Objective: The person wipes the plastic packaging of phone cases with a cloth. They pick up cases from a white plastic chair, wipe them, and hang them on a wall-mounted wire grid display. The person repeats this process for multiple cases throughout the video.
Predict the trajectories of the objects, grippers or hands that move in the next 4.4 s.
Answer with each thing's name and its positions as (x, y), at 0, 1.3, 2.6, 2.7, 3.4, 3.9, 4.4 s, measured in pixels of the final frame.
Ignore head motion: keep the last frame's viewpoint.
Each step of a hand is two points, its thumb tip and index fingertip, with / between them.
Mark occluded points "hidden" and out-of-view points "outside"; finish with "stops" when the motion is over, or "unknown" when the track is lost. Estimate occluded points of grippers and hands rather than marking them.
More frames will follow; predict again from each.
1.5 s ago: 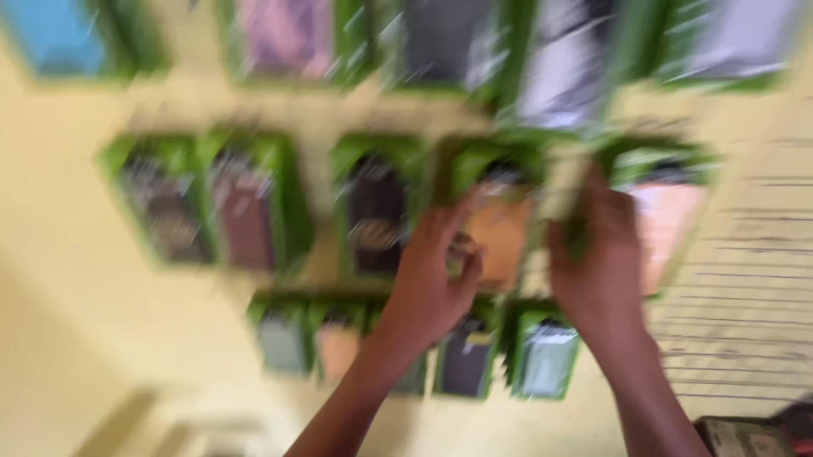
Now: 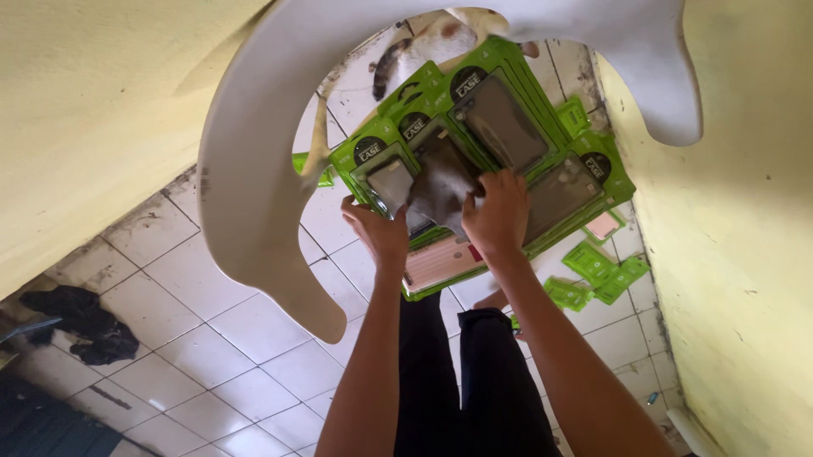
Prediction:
dark brown cloth: (442, 190) hidden outside outside outside outside (577, 372)
packaged gray case with black rim: (387, 182) outside outside outside outside outside (433, 318)
left hand: (406, 208)/(352, 195) outside outside outside outside outside (425, 330)/(394, 296)

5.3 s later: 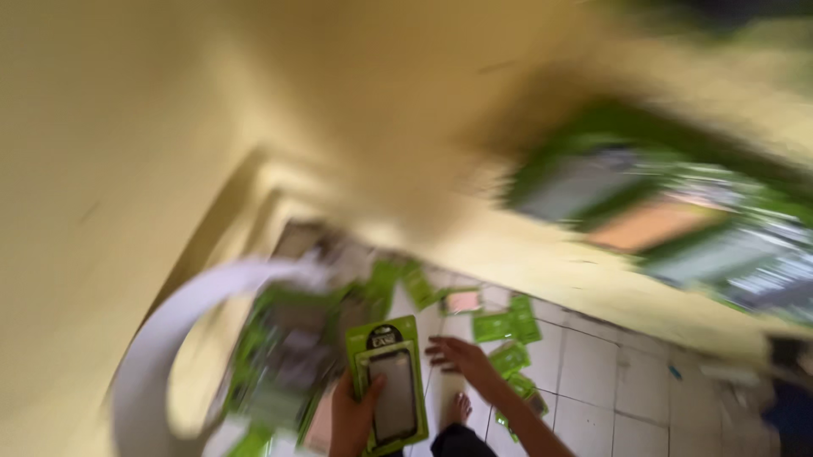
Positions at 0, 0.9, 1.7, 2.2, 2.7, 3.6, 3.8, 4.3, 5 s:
dark brown cloth: (300, 355) (300, 355) (300, 355) (300, 355) (300, 355) (300, 355) (297, 353) (297, 353) (325, 360)
packaged gray case with black rim: (390, 387) outside hidden hidden hidden hidden hidden hidden hidden
packaged pale green case: (274, 399) (274, 399) (274, 399) (274, 399) (274, 399) (274, 399) (274, 399) (278, 392) (358, 402)
left hand: (381, 379)/(371, 364) outside unknown
right hand: (446, 345)/(433, 338) outside unknown

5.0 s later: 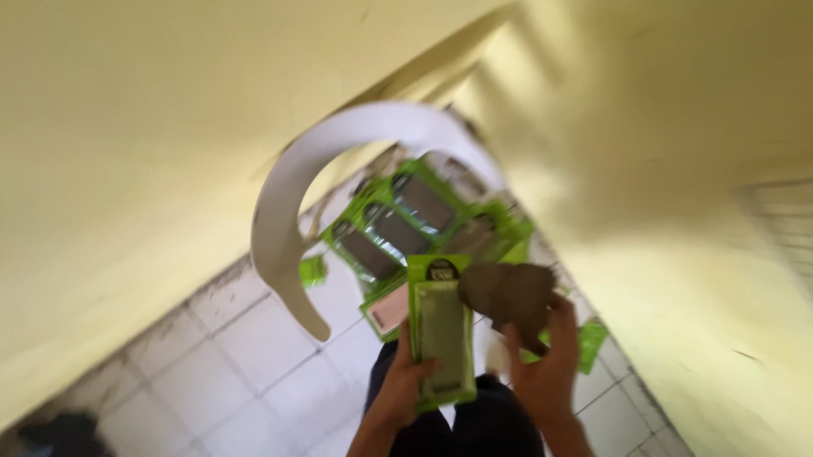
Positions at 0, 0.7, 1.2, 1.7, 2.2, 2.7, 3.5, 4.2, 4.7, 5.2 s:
dark brown cloth: (511, 298) outside outside outside outside outside (718, 419) (451, 400) (416, 250) (433, 244)
packaged pale green case: (441, 330) (743, 345) (715, 421) (691, 338) (693, 345) (711, 431) (572, 439) (369, 292) (360, 372) (503, 347)
left hand: (434, 360)/(409, 313) (638, 395)/(692, 375) (648, 415)/(715, 417) (657, 408)/(687, 365) (626, 373)/(670, 348) (710, 452)/(696, 353) (557, 371)/(618, 350) (331, 286)/(374, 263) (355, 386)/(346, 360) (510, 364)/(500, 327)
right hand: (504, 326)/(528, 297) outside outside outside outside outside/(717, 432) (617, 412)/(703, 335) (467, 415)/(448, 368) (424, 259)/(430, 255) (558, 367)/(542, 340)

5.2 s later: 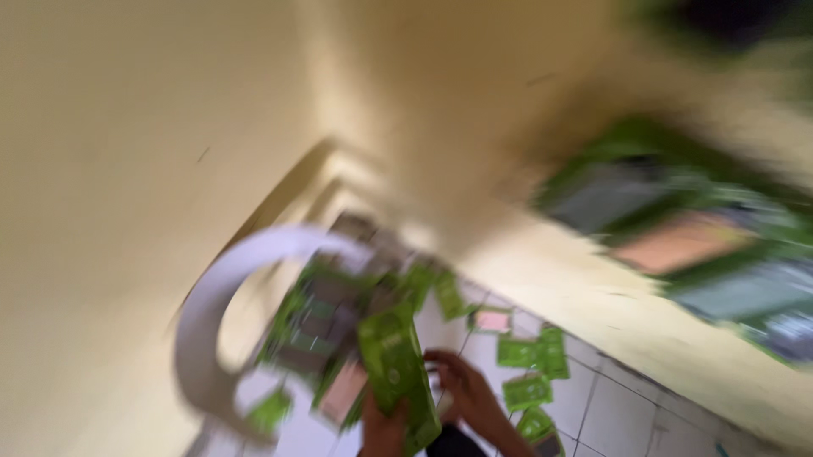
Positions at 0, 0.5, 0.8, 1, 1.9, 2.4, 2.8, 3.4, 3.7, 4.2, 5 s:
dark brown cloth: (346, 324) (346, 324) (346, 324) (346, 324) (346, 324) (346, 324) (346, 324) (346, 324) (346, 331) (378, 326) (483, 399)
packaged pale green case: (399, 376) (655, 414) outside outside hidden hidden hidden hidden hidden hidden hidden
packaged pink case with red sticker: (343, 391) (343, 391) (343, 391) (343, 391) (343, 391) (343, 391) (343, 391) (343, 391) (343, 391) (351, 380) (445, 374)
left hand: (409, 387)/(397, 363) (625, 375)/(608, 347) outside outside unknown
right hand: (443, 371)/(432, 358) (674, 426)/(663, 409) outside outside unknown

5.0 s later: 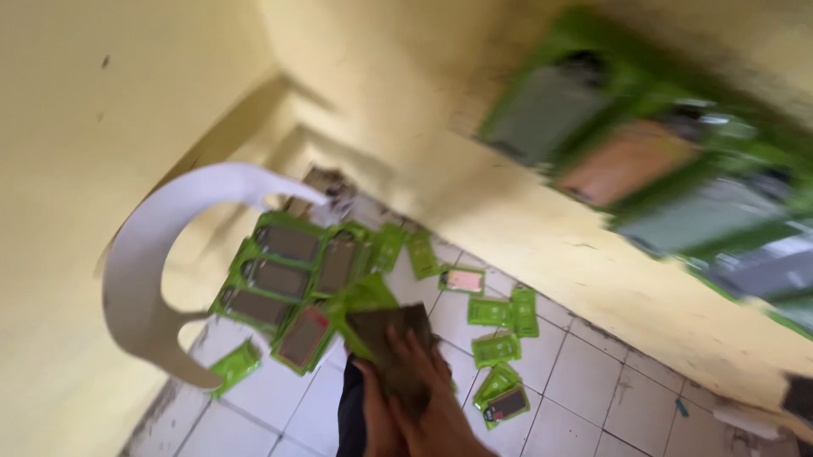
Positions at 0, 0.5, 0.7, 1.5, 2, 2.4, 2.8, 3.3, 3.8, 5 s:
dark brown cloth: (394, 345) (606, 426) (543, 452) outside (416, 341) (295, 320) (296, 280) stops
packaged pink case with red sticker: (371, 324) (498, 375) (477, 395) (410, 355) (272, 355) (247, 363) (294, 325) (499, 197) (534, 129) hidden
left hand: (362, 363)/(409, 335) (492, 405)/(472, 351) (462, 408)/(444, 363) (368, 382)/(399, 350) (218, 357)/(244, 339) (210, 357)/(233, 358) (274, 308)/(289, 315) (481, 174)/(486, 165) (526, 98)/(519, 105) (288, 301)/(278, 294)
right hand: (394, 402)/(400, 342) (549, 436)/(548, 394) (552, 419)/(531, 395) outside (421, 341)/(424, 327) (304, 320)/(313, 309) (350, 279)/(350, 274) (506, 215)/(552, 178) (551, 140)/(594, 97) (335, 299)/(338, 281)

